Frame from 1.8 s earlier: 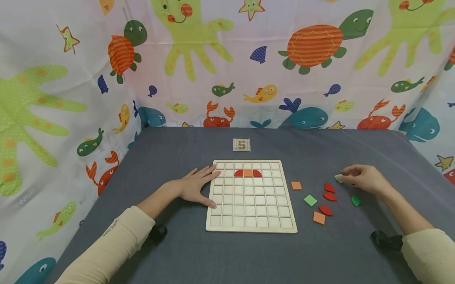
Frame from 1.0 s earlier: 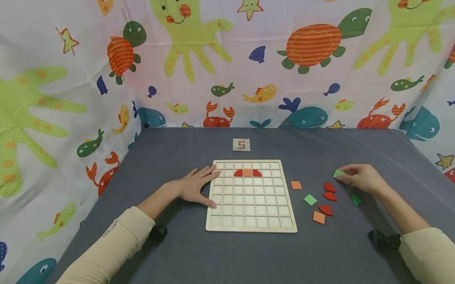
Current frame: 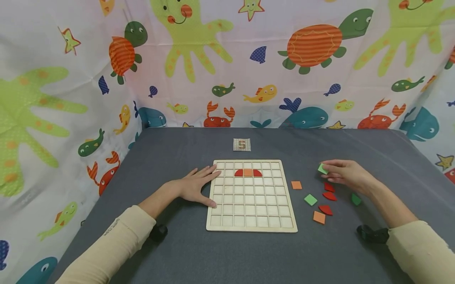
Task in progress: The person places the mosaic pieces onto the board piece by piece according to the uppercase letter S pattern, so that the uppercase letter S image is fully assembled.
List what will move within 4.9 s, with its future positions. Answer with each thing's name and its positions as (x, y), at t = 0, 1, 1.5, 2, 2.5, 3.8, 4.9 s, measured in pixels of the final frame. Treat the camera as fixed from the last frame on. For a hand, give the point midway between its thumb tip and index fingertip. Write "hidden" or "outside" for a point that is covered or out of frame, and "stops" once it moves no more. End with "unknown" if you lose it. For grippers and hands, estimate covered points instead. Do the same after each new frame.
light green square tile: (323, 169) (287, 175) (272, 175) (260, 177) (249, 178) (240, 180) (239, 180)
right hand: (322, 165) (289, 172) (273, 173) (260, 173) (251, 175) (241, 175) (249, 162)

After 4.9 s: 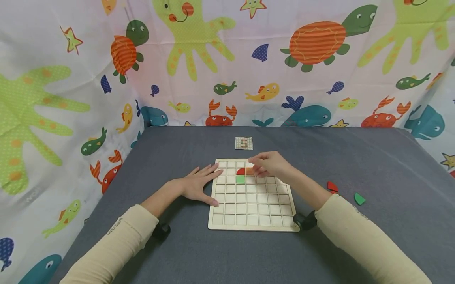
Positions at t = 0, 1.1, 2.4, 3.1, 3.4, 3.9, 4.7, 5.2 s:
right hand: (251, 161) (294, 148) (333, 164) (350, 176) (355, 183) (359, 191) (356, 198) (354, 199)

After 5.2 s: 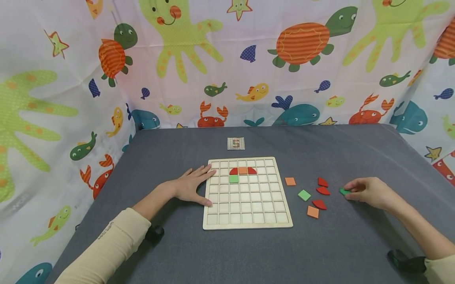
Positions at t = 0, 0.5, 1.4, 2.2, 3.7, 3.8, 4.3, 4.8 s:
dark green quarter-circle tile: (344, 192) (343, 190) (340, 184) (323, 177) (284, 175) (282, 175) (271, 176) (257, 180)
right hand: (343, 194) (341, 193) (340, 187) (324, 177) (287, 175) (285, 175) (274, 176) (260, 180)

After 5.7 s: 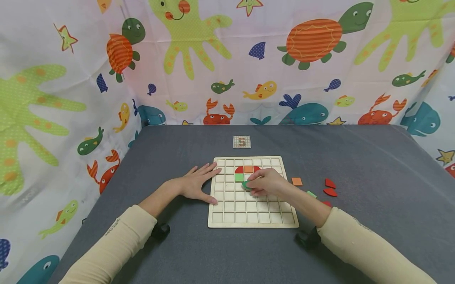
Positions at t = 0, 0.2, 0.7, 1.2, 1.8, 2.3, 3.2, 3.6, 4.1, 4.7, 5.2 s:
right hand: (249, 184) (246, 184) (243, 182) (243, 183) (244, 185) (247, 181) (275, 159) (288, 158) (296, 160) (294, 165) (295, 179)

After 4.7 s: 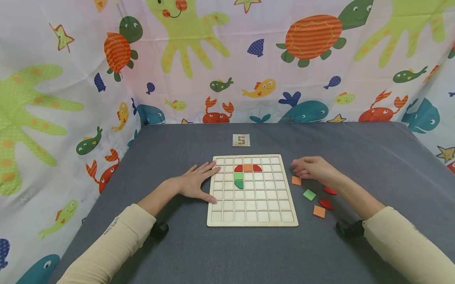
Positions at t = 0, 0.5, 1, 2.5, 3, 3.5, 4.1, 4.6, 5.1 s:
orange square tile: (296, 181) (295, 181) (294, 182) (296, 178) (290, 173) (274, 177) (261, 181) (252, 184) (248, 184)
right hand: (293, 164) (295, 177) (293, 180) (294, 177) (288, 171) (273, 174) (260, 178) (251, 180) (249, 181)

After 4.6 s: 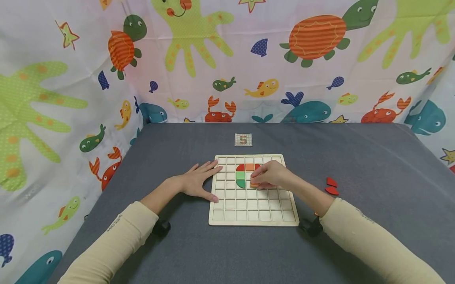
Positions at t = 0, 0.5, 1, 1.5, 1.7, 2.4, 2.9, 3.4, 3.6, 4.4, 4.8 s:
right hand: (253, 180) (251, 181) (252, 181) (252, 181) (253, 179) (269, 161) (288, 157) (307, 158) (314, 160) (330, 171) (327, 179)

